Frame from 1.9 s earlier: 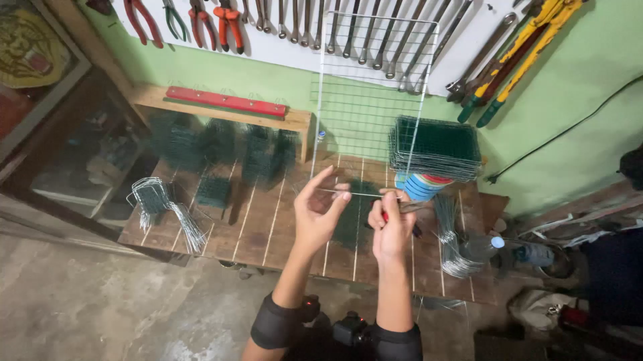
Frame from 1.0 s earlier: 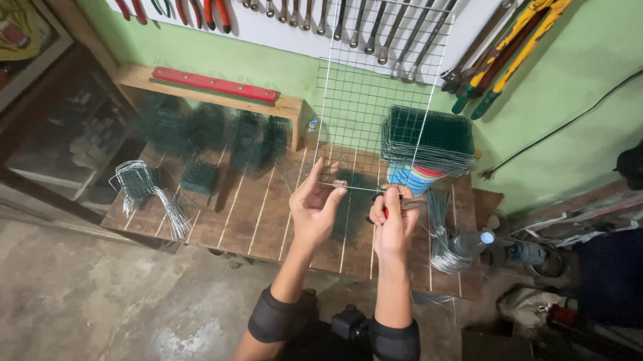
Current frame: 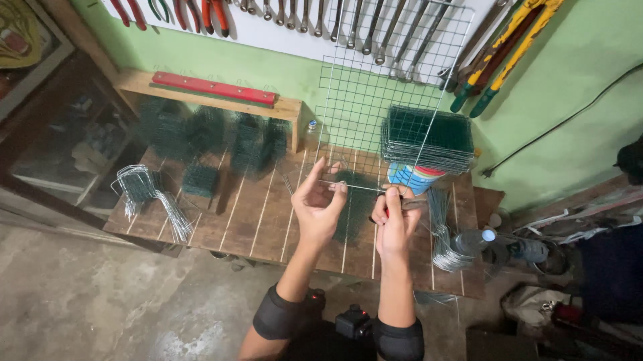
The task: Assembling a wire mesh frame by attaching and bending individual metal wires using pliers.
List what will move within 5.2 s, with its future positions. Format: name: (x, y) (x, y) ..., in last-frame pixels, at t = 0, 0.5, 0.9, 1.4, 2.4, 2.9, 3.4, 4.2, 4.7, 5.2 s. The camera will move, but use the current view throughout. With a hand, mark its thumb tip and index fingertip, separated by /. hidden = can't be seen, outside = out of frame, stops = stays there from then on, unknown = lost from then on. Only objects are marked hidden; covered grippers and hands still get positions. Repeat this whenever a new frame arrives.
green wire mesh panel with silver frame: (387, 97) (387, 95) (384, 94) (386, 95) (395, 100) (366, 107) (366, 109) (370, 100) (369, 121) (380, 124)
left hand: (343, 188)/(325, 158) (340, 182)/(323, 159) (339, 181)/(322, 163) (342, 181)/(327, 160) (350, 183)/(333, 150) (353, 201)/(348, 164) (350, 202)/(345, 165) (350, 189)/(345, 164) (348, 187)/(351, 164) (353, 193)/(357, 172)
right hand: (393, 189)/(386, 189) (391, 192)/(384, 192) (387, 195)/(379, 194) (390, 194)/(383, 191) (396, 191)/(390, 192) (393, 190)/(386, 192) (391, 191)/(385, 196) (391, 193)/(384, 194) (365, 203)/(376, 193) (374, 203)/(380, 203)

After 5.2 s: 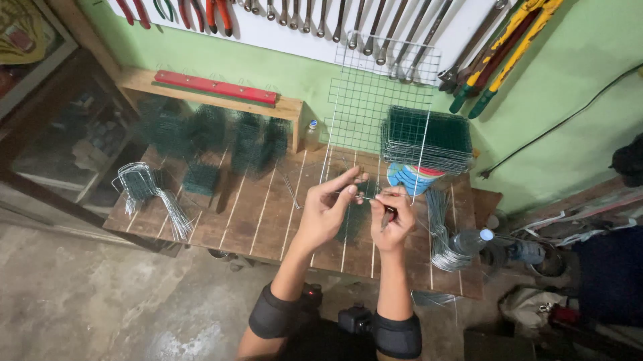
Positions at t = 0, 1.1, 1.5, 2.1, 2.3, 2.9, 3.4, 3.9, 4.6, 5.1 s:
green wire mesh panel with silver frame: (380, 120) (388, 102) (383, 93) (368, 90) (359, 97) (328, 119) (327, 121) (346, 131) (385, 92) (387, 101)
red and black handled pliers: (389, 215) (395, 208) (388, 208) (372, 195) (363, 195) (357, 192) (357, 193) (356, 198) (357, 197) (359, 191)
left hand: (353, 188)/(357, 168) (363, 194)/(363, 171) (358, 192)/(357, 167) (337, 184)/(339, 154) (328, 179)/(328, 154) (313, 188)/(312, 156) (309, 188)/(308, 177) (316, 191)/(315, 177) (327, 180)/(328, 171) (325, 177)/(331, 164)
right hand: (373, 197)/(380, 197) (378, 195)/(392, 192) (370, 193)/(383, 196) (355, 184)/(364, 180) (345, 183)/(355, 184) (340, 181)/(354, 180) (340, 182)/(343, 176) (337, 189)/(346, 183) (339, 182)/(350, 184) (340, 182)/(350, 171)

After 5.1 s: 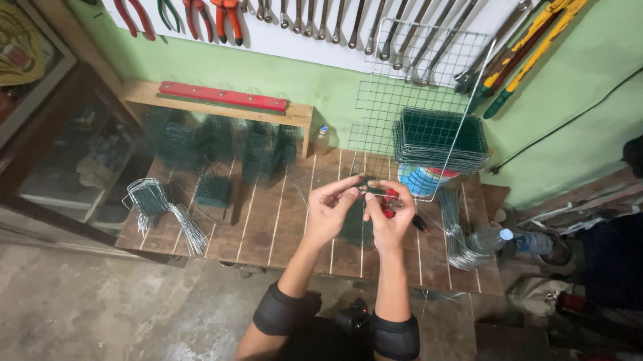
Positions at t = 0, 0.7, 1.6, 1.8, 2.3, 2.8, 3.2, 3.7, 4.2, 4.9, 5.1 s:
green wire mesh panel with silver frame: (417, 112) (413, 116) (317, 123) (318, 121) (315, 118) (308, 126) (300, 123) (307, 118) (308, 130) (314, 134) (318, 128)
red and black handled pliers: (390, 205) (386, 206) (384, 208) (380, 209) (372, 205) (372, 202) (367, 200) (370, 202) (374, 201) (389, 202) (391, 201)
left hand: (354, 191)/(359, 177) (352, 195)/(349, 175) (341, 188)/(338, 170) (341, 185)/(327, 163) (341, 183)/(335, 163) (340, 183)/(337, 167) (338, 182)/(335, 169) (338, 183)/(336, 175) (343, 186)/(335, 184) (349, 192)/(345, 186) (351, 193)/(345, 184)
right hand: (369, 195)/(379, 184) (366, 197)/(376, 189) (366, 194)/(372, 187) (357, 196)/(363, 188) (358, 193)/(360, 185) (361, 193)/(360, 184) (363, 197)/(357, 183) (352, 191)/(358, 186) (355, 197)/(363, 192) (365, 196)/(384, 192) (367, 194)/(388, 192)

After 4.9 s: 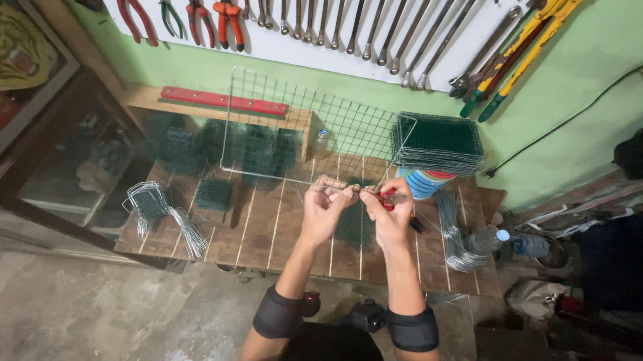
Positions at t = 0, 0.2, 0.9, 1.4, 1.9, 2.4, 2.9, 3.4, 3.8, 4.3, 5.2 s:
green wire mesh panel with silver frame: (313, 135) (318, 129) (315, 139) (312, 134) (315, 135) (313, 139) (324, 144) (343, 137) (344, 143) (346, 143) (350, 147)
red and black handled pliers: (388, 201) (389, 200) (390, 200) (388, 198) (385, 199) (383, 200) (392, 197) (403, 200) (408, 203) stops
left hand: (348, 192)/(344, 186) (351, 193)/(344, 184) (352, 187)/(350, 185) (348, 183)/(350, 179) (352, 186)/(351, 182) (347, 185)/(346, 184) (361, 186)/(357, 185) (378, 192)/(371, 184) (379, 192)/(371, 187) (375, 193)/(375, 187) (380, 194)/(380, 190)
right hand: (364, 195)/(383, 191) (366, 193)/(387, 191) (369, 192)/(389, 192) (373, 190)/(385, 180) (370, 191)/(378, 179) (366, 192)/(371, 183) (375, 190)/(382, 185) (387, 194)/(398, 187) (394, 200)/(407, 178) (398, 199)/(411, 178) (399, 198)/(409, 182)

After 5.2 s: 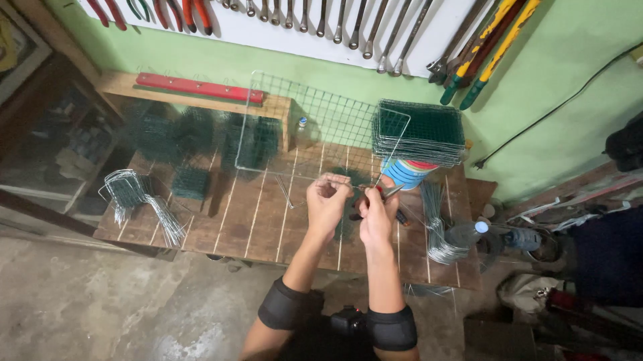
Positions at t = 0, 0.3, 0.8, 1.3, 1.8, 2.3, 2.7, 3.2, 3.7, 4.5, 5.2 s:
green wire mesh panel with silver frame: (318, 136) (350, 126) (345, 142) (341, 142) (345, 140) (349, 143) (347, 145) (350, 147) (350, 144) (349, 144) (358, 150)
red and black handled pliers: (378, 198) (394, 200) (405, 199) (387, 203) (386, 206) (390, 204) (387, 196) stops
left hand: (347, 185)/(347, 180) (329, 177)/(303, 162) (345, 186)/(340, 162) (342, 191)/(336, 165) (345, 191)/(342, 175) (348, 188)/(347, 178) (348, 187)/(344, 171) (349, 189)/(348, 176) (353, 186)/(347, 170) (353, 186)/(347, 172) (353, 189)/(353, 175)
right hand: (369, 189)/(380, 173) (392, 186)/(398, 171) (399, 186)/(424, 163) (364, 193)/(373, 180) (368, 193)/(373, 193) (369, 190)/(385, 195) (370, 188)/(378, 180) (370, 188)/(384, 187) (367, 189)/(381, 196) (362, 185)/(374, 185) (372, 191)/(376, 186)

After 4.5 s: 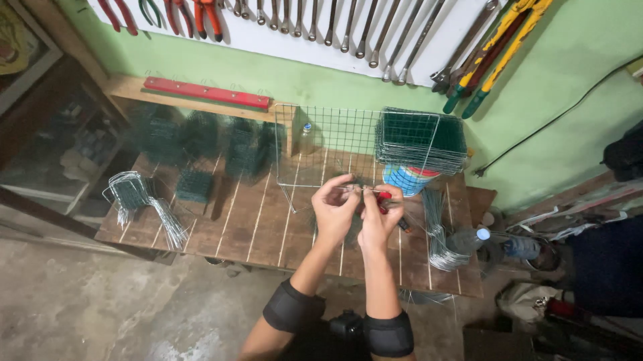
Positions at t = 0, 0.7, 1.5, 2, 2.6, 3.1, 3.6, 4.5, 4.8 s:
green wire mesh panel with silver frame: (355, 149) (363, 155) (371, 150) (374, 141) (390, 143) (397, 131) (390, 145) (397, 151) (397, 153)
red and black handled pliers: (385, 203) (389, 206) (406, 202) (394, 203) (391, 203) (406, 200) (400, 204) (405, 211) (401, 213)
left hand: (357, 190)/(352, 177) (358, 193)/(357, 180) (353, 192)/(348, 166) (344, 181)/(338, 156) (355, 193)/(351, 162) (365, 191)/(361, 167) (360, 196)/(360, 174) stops
right hand: (367, 190)/(378, 190) (377, 196)/(381, 191) (391, 189)/(405, 189) (371, 192)/(387, 174) (375, 193)/(380, 186) (390, 189)/(398, 178) (381, 195)/(393, 178) (382, 195)/(399, 206) (378, 195)/(396, 207)

